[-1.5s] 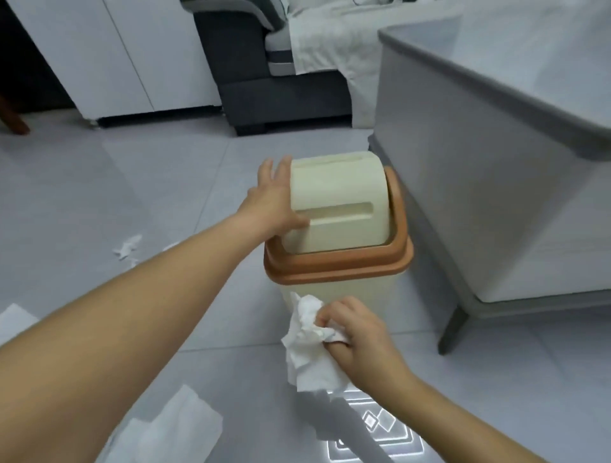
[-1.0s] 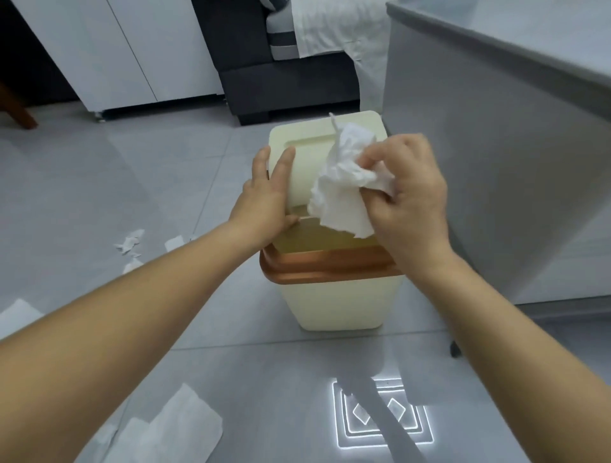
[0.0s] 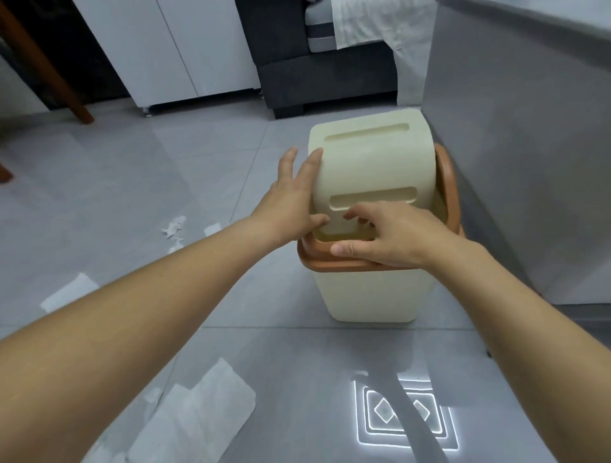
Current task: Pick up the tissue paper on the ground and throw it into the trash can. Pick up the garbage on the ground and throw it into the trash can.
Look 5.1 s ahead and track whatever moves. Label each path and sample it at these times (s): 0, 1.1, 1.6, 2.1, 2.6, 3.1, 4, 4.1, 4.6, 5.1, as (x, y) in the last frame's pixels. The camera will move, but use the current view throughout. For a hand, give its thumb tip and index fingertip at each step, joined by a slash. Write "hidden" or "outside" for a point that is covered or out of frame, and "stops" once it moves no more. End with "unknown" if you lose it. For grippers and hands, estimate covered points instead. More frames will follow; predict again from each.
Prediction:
left hand: (328, 218)/(318, 147) outside/(106, 435) outside outside outside outside outside outside outside outside
right hand: (333, 246)/(342, 215) outside/(142, 437) outside outside outside outside outside outside outside outside

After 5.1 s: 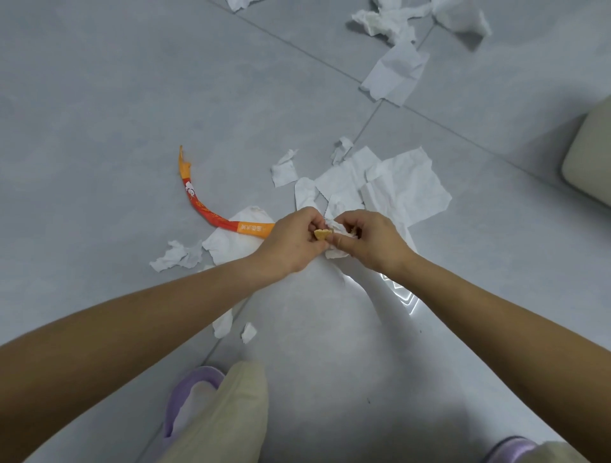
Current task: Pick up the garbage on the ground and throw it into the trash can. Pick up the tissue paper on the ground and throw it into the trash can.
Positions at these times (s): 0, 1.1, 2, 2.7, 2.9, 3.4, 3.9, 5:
tissue scrap with cracker bits: (336, 239) outside outside hidden hidden hidden hidden hidden
yellow cracker piece: (324, 234) outside hidden hidden hidden hidden hidden hidden
long folded white tissue: (387, 205) (387, 205) (387, 205) (387, 205) (387, 205) (387, 227) (387, 227) (416, 238)
left hand: (328, 242)/(324, 231) outside outside outside (384, 172)/(373, 175) (342, 214)/(336, 199) (354, 236)/(347, 229) (401, 219)/(382, 221)
right hand: (324, 234)/(339, 242) outside outside outside (610, 111)/outside (389, 226)/(403, 223) (397, 227)/(416, 233) (420, 224)/(410, 224)

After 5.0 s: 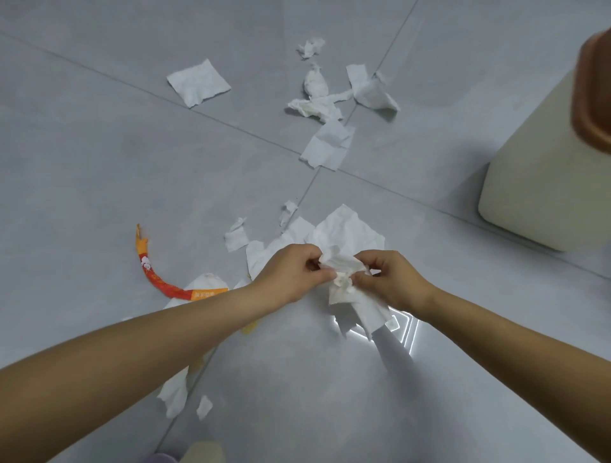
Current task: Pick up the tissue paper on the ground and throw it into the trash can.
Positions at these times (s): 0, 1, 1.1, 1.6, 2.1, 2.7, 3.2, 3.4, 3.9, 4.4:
long folded white tissue: (353, 289) outside outside outside hidden hidden hidden hidden hidden hidden
square white tissue sheet: (351, 232) (351, 232) (351, 232) (351, 232) (351, 232) (351, 232) (337, 244) (341, 245) (310, 256) (351, 233)
left hand: (336, 274)/(320, 277) outside outside outside outside (283, 228)/(266, 179) (250, 260)/(246, 239) (258, 263)/(258, 247) (287, 272)/(290, 259) (347, 255)/(338, 212)
right hand: (354, 276)/(346, 277) outside outside outside outside (433, 173)/(432, 153) (343, 258)/(340, 245) (352, 249)/(349, 246) (313, 266)/(304, 253) (366, 242)/(360, 236)

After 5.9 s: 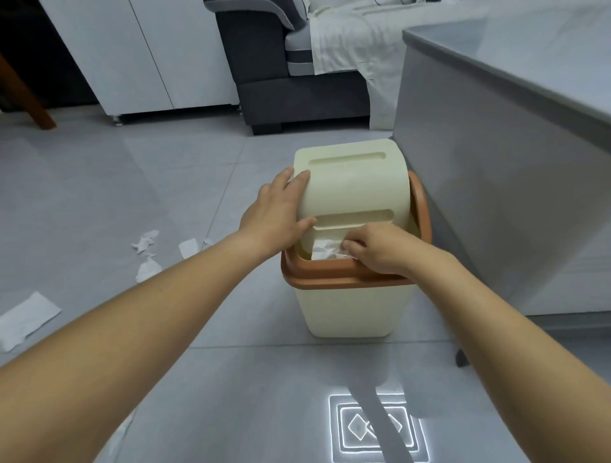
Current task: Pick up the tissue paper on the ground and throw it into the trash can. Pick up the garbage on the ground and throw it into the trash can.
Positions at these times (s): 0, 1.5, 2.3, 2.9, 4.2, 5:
cream swing lid of the trash can: (353, 191) hidden hidden hidden (351, 197) (292, 246)
torn white tissue strip: outside outside outside outside (352, 237) hidden
left hand: (315, 216)/(305, 167) outside outside outside (314, 220)/(307, 175) (109, 403)/(108, 335)
right hand: (347, 241)/(349, 256) outside outside outside (360, 238)/(350, 228) (199, 354)/(175, 349)

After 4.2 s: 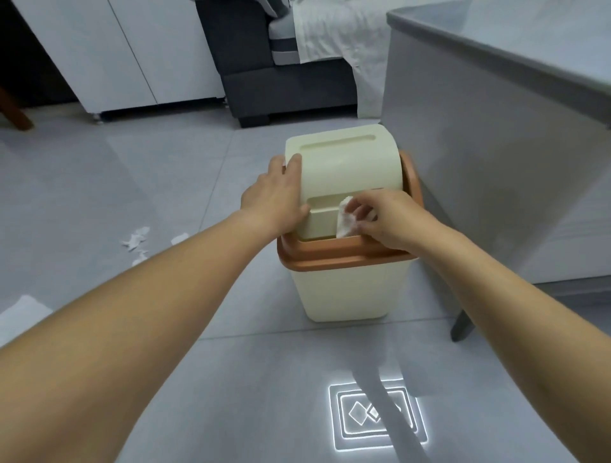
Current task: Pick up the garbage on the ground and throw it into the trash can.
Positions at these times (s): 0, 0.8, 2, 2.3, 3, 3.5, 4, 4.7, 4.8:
cream swing lid of the trash can: (344, 177) (288, 224) hidden hidden hidden hidden hidden (344, 190) (352, 191)
torn tissue strip with cracker pieces: outside outside outside outside outside outside outside (340, 224) (352, 213)
left hand: (307, 204)/(298, 159) (111, 392)/(105, 325) outside outside outside outside outside (303, 194)/(281, 153) (312, 202)/(297, 160)
right hand: (354, 219)/(343, 209) (200, 338)/(174, 335) outside outside outside outside outside (352, 224)/(355, 210) (364, 213)/(366, 200)

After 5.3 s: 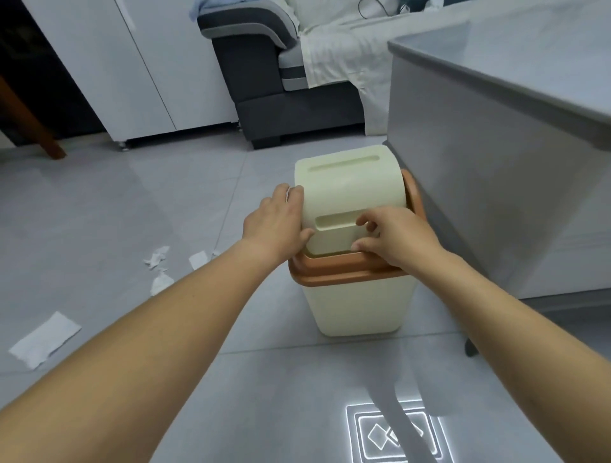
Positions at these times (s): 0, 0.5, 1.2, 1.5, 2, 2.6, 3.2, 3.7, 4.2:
cream swing lid of the trash can: (350, 196) (341, 213) stops
red and orange sausage wrapper: outside outside outside outside outside outside outside (113, 458) (295, 281)
stained white tissue piece: outside outside outside outside outside outside outside outside (282, 308)
left hand: (312, 228)/(298, 191) (258, 286)/(245, 238) outside outside outside outside outside outside/(78, 438) (262, 273)/(253, 245)
right hand: (349, 243)/(355, 221) (328, 246)/(334, 229) outside outside (139, 443)/(144, 439) outside outside (130, 461)/(149, 454) (301, 289)/(313, 295)

